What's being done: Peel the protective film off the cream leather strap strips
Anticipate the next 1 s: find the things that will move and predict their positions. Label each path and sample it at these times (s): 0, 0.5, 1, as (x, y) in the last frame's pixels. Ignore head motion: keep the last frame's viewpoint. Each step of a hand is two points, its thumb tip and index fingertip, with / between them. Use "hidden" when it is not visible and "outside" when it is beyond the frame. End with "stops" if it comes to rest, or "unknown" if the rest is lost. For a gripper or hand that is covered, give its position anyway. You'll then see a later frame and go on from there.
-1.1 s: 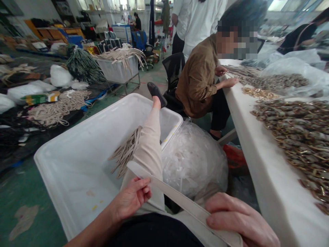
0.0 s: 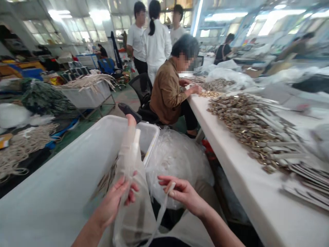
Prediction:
cream leather strap in clear film: (135, 230) (171, 188) (177, 186)
left hand: (131, 180)/(134, 174) (161, 202)/(163, 200) (171, 201)/(171, 214)
right hand: (168, 195)/(162, 191) (186, 165)/(180, 164) (195, 164)/(190, 163)

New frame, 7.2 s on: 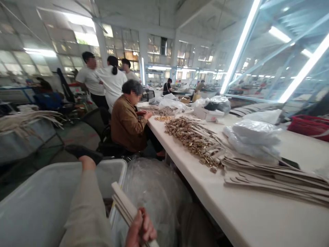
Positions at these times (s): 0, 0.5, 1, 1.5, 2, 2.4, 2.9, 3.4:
bunch of cream leather straps: (129, 211) (147, 219) (163, 225) (182, 219) (194, 220) (191, 220) (183, 226) (169, 214)

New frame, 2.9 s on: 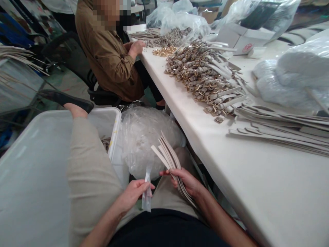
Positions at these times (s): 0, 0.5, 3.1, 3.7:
bunch of cream leather straps: (172, 165) (160, 157) (160, 137) (162, 157)
clear plastic film sleeve: (147, 193) (147, 190) hidden (137, 152)
left hand: (152, 181)/(154, 189) (149, 193)/(151, 201) unknown
right hand: (169, 171)/(165, 173) (154, 162)/(153, 164) (156, 147)/(159, 152) (162, 172)/(163, 172)

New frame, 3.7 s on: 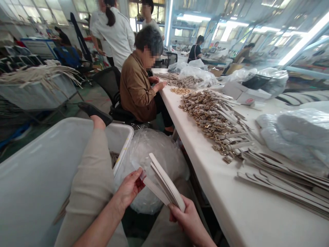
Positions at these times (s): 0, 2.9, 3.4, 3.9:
bunch of cream leather straps: (168, 187) hidden hidden (148, 189)
clear plastic film sleeve: (144, 175) (83, 214) (93, 209) (99, 207)
single cream leather strap: (156, 190) (118, 224) (123, 217) (131, 214)
left hand: (143, 168)/(141, 173) (116, 220)/(120, 216) (132, 219)/(135, 215) (136, 214)/(139, 213)

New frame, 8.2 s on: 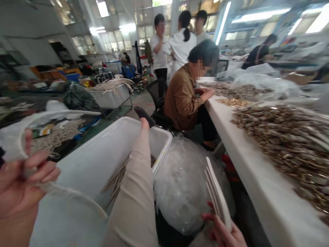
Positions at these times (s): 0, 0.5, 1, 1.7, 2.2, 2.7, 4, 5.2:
bunch of cream leather straps: (217, 198) (221, 213) (226, 229) outside (236, 246) (241, 225) (202, 199) (229, 213)
clear plastic film sleeve: hidden hidden hidden hidden hidden (180, 186) (180, 169) (203, 216)

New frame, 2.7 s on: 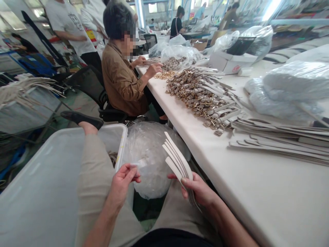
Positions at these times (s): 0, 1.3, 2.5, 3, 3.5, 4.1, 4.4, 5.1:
bunch of cream leather straps: (180, 167) (159, 165) (173, 164) (171, 164) (149, 178) (159, 161) (158, 152) (167, 164)
clear plastic film sleeve: (135, 168) (125, 155) (156, 179) (155, 189) (155, 192) (156, 194) (154, 190) (144, 181)
left hand: (137, 169)/(136, 167) (99, 130)/(99, 125) (155, 187)/(153, 174) (144, 166)/(143, 159) (154, 182)/(156, 185) (159, 195)/(160, 195) (157, 196)/(158, 190) (145, 174)/(143, 178)
right hand: (181, 178)/(171, 175) (161, 176)/(158, 182) (168, 163)/(164, 162) (170, 182)/(159, 181) (155, 205)/(149, 205) (158, 174)/(155, 176) (157, 166)/(156, 168) (165, 178)/(167, 182)

